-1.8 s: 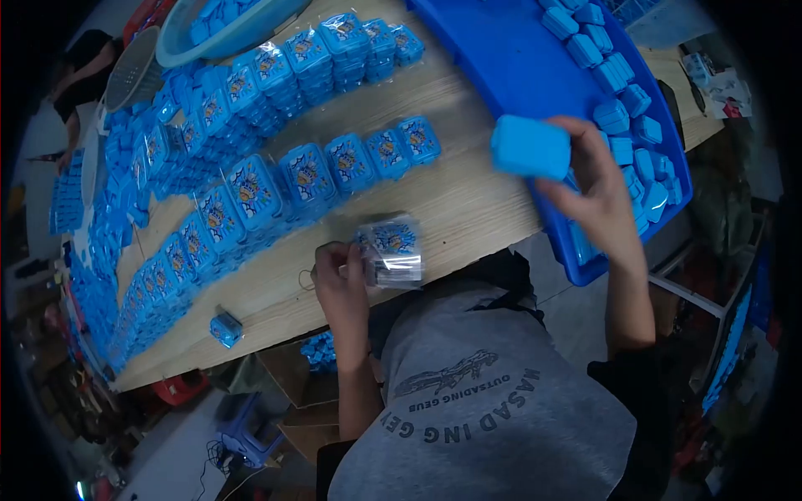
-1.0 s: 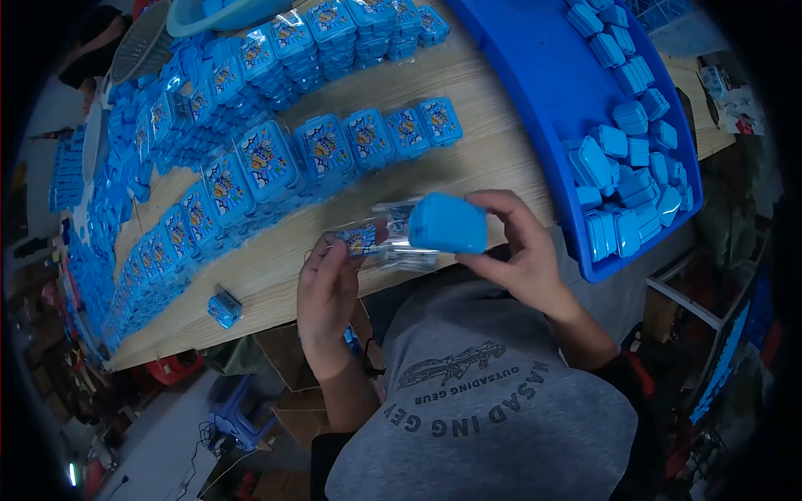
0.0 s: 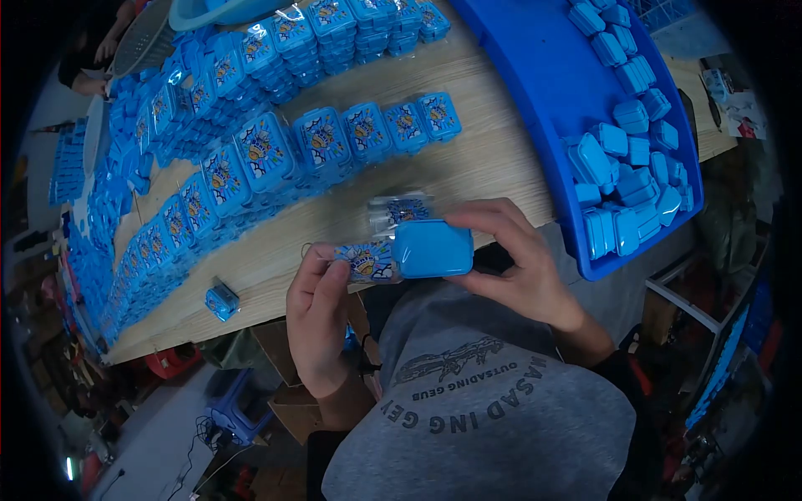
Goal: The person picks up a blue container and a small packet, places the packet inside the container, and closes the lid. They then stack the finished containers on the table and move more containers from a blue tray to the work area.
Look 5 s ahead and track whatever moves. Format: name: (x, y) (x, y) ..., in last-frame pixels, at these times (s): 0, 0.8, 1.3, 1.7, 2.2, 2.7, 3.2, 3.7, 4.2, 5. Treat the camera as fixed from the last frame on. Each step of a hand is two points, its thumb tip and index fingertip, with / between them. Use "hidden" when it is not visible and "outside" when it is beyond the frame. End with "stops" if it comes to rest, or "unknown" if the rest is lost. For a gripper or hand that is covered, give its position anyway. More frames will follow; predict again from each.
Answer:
blue plastic container: (434, 248) (432, 245) (455, 224) (445, 249) (425, 268) (424, 266) (438, 263) (468, 251) (454, 265) (443, 253)
clear printed packet: (366, 261) (360, 258) (359, 250) (364, 251) (365, 266) (358, 237) (374, 246) (376, 254) (384, 262) (391, 234)
left hand: (335, 264)/(348, 250) (322, 254)/(345, 242) (323, 259)/(335, 254) (333, 262)/(344, 250) (363, 279)/(354, 250) (313, 283)/(308, 263) (354, 264)/(356, 240) (333, 267)/(357, 248) (349, 263)/(360, 236) (329, 272)/(265, 240)
right hand: (460, 277)/(451, 220) (452, 280)/(457, 221) (465, 267)/(484, 205) (466, 284)/(473, 224) (454, 296)/(440, 224) (447, 298)/(432, 239) (466, 294)/(456, 229) (480, 290)/(490, 218) (480, 295)/(466, 239) (447, 298)/(459, 239)

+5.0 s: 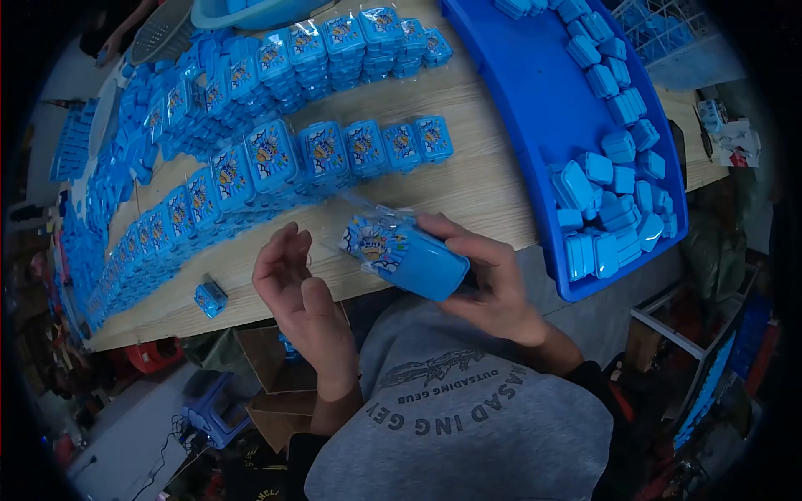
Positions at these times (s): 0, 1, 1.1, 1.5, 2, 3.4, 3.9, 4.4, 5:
blue plastic container: (426, 263) (424, 270) (421, 271) (454, 218) (425, 138) (402, 136) stops
clear printed packet: (380, 242) (423, 274) (422, 275) (454, 218) (427, 138) (402, 136) stops
blue plastic container: (573, 185) (573, 185) (573, 185) (573, 185) (573, 185) hidden (572, 181) (400, 246) (380, 416)
left hand: (321, 269)/(265, 235) (434, 309)/(424, 256) (431, 311)/(423, 256) (423, 290)/(406, 238) (483, 400)/(498, 367) (505, 459)/(533, 460) (369, 233)/(361, 241) (360, 234)/(355, 237) (356, 234)/(352, 231)
right hand: (427, 305)/(440, 247) (423, 314)/(439, 202) (418, 314)/(434, 204) (445, 258)/(453, 164) (414, 170)/(426, 97) (521, 180)/(535, 124) (563, 196)/(579, 159) (411, 269)/(399, 227) (404, 359)/(344, 331)

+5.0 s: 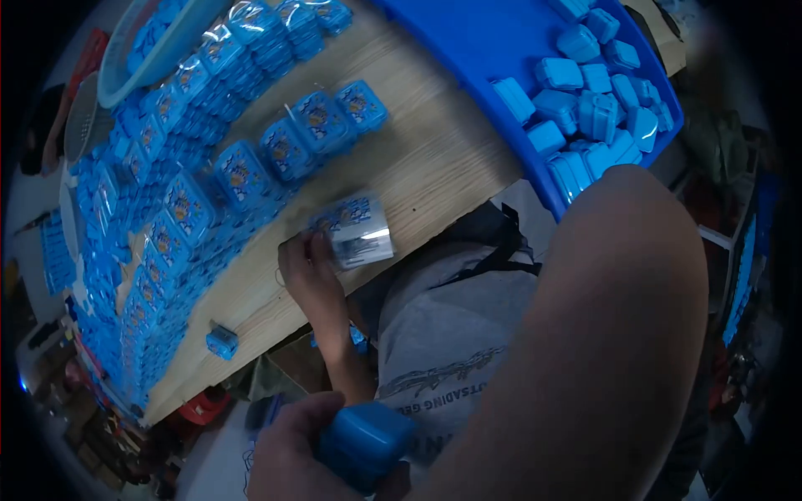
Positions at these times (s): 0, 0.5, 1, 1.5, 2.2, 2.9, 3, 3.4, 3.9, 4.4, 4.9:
blue plastic container: (367, 443) (370, 340) (374, 277) (377, 279) (380, 231) (351, 257) (342, 265) (367, 269) (337, 248) (272, 141) (270, 141)
clear printed packet: (355, 228) (355, 228) (355, 228) (344, 226) (306, 265) (293, 268) (293, 260) (364, 269) (337, 247) (272, 141) (270, 141)
left hand: (317, 237)/(313, 235) (325, 233)/(321, 241) (313, 232)/(305, 232) (311, 233)/(318, 235) (283, 282)/(292, 275) (267, 322)/(246, 257) (296, 291)/(294, 231) (389, 296)/(341, 227) (358, 298)/(336, 243) (331, 232)/(325, 237) (313, 244)/(311, 246)
right hand: (375, 379)/(300, 369) (387, 375)/(319, 362) (389, 290)/(365, 258) (387, 294)/(367, 262) (411, 259)/(381, 193) (380, 288)/(357, 241) (375, 295)/(351, 268) (395, 302)/(326, 197) (353, 299)/(282, 170) (294, 194)/(256, 84) (508, 101)/(504, 73)

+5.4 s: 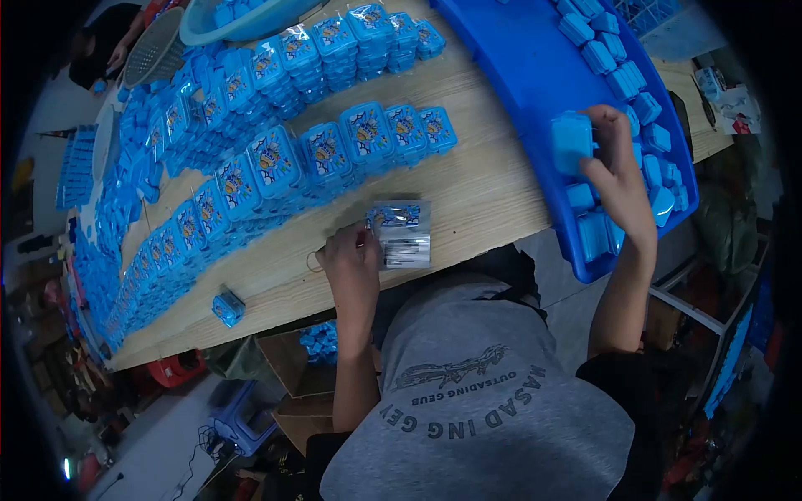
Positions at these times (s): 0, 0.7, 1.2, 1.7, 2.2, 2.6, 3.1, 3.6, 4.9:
blue plastic container: (571, 143) (426, 215) (438, 239) (449, 221) (444, 246) (425, 244) (414, 236) (422, 249) (306, 139)
clear printed packet: (400, 230) (375, 223) (378, 244) (380, 240) (386, 251) (385, 236) (407, 229) (421, 249) (306, 139)
left hand: (369, 236)/(365, 231) (354, 230)/(362, 227) (356, 254)/(364, 243) (354, 253)/(366, 241) (375, 264)/(379, 249) (359, 263)/(279, 245) (422, 257)/(400, 217) (427, 283)/(423, 246) (532, 442)/(520, 416)
right hand: (575, 160)/(576, 112) (430, 241)/(430, 191) (444, 266)/(437, 214) (447, 256)/(455, 199) (448, 275)/(444, 220) (427, 276)/(435, 208) (435, 272)/(444, 174) (429, 292)/(413, 176) (492, 139)/(537, 48)

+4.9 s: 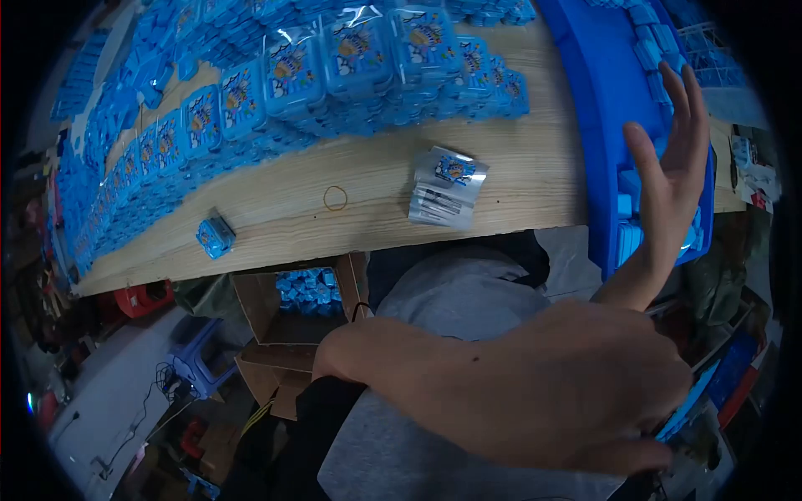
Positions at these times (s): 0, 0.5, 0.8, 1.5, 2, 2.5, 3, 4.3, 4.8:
blue plastic container: hidden hidden (656, 153) (476, 185) (478, 186) (472, 187) (527, 199) (500, 196) (510, 198)
clear printed packet: (447, 185) (447, 185) (447, 185) (447, 185) (439, 177) (421, 183) (439, 188) (483, 200) (501, 204)
left hand: (633, 435)/(628, 409) (437, 176)/(419, 175) (413, 172)/(407, 174) (421, 180)/(414, 172) (426, 168)/(417, 173) (419, 171)/(419, 175) (433, 199)/(436, 185) (502, 231)/(478, 182) (506, 244)/(475, 175)
right hand: (616, 126)/(678, 72) (631, 171)/(644, 141) (647, 159)/(653, 140) (477, 220)/(467, 178) (481, 219)/(489, 168) (477, 215)/(486, 167) (526, 235)/(544, 176) (505, 235)/(566, 115) (525, 243)/(528, 137)

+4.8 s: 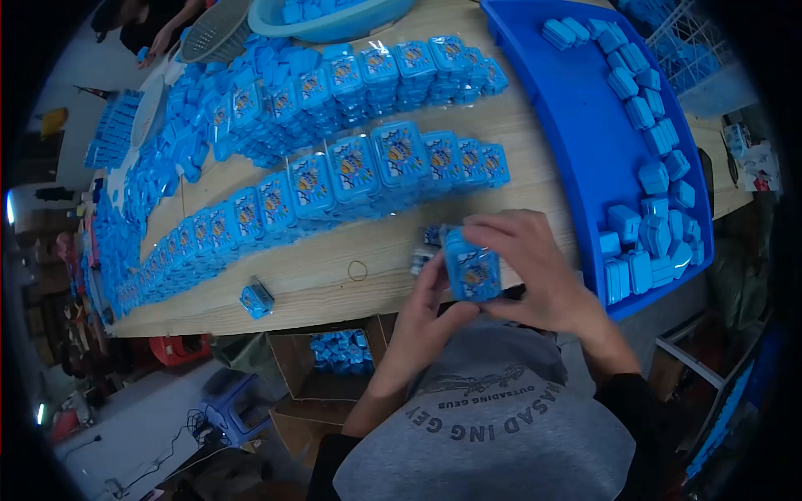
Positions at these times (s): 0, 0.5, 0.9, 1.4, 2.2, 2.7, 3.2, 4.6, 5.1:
blue plastic container: (472, 266) (265, 83) (271, 87) stops
clear printed packet: (472, 269) (265, 83) (271, 86) stops
blue plastic container: (623, 222) (623, 222) (623, 222) (623, 222) (630, 196) (467, 261) (504, 267) (514, 263) (512, 270)
clear printed packet: hidden (447, 251) (447, 251) (447, 251) (447, 251) (443, 245) (441, 256) (440, 268) (446, 266)
left hand: (476, 300)/(452, 249) (433, 254)/(415, 247) (417, 247)/(408, 244) (414, 240)/(406, 236) (423, 244)/(418, 243) (434, 252)/(430, 253) (425, 262)/(430, 251) (423, 279)/(430, 260) (437, 277)/(445, 256)
right hand: (492, 298)/(471, 222) (272, 114)/(257, 62) (284, 112)/(254, 57) (629, 201)/(640, 167) (614, 210)/(629, 175) (476, 289)/(464, 257) (517, 295)/(522, 243) (521, 300)/(533, 243) (521, 305)/(532, 248)

